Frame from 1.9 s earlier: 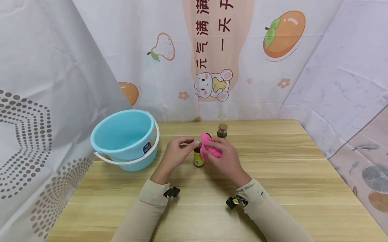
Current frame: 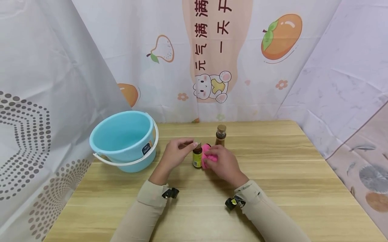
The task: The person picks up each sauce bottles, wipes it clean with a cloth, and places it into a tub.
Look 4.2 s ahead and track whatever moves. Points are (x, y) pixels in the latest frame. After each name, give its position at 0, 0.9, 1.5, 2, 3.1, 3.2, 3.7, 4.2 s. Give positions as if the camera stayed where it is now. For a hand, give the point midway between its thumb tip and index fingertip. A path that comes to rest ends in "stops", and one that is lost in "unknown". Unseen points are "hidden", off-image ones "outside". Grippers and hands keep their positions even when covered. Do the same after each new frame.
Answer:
pink scrubber with handle: (207, 156) (207, 147) (207, 151) (207, 157) (207, 149) (207, 149) (207, 151) (207, 156)

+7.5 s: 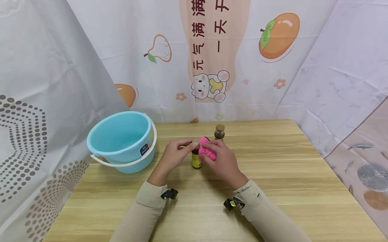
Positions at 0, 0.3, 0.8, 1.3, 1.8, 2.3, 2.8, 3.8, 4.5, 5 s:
right hand: (201, 151) (200, 152) (201, 153) (201, 158) (202, 158) (200, 152) (201, 152) (202, 158) (201, 153) (202, 152)

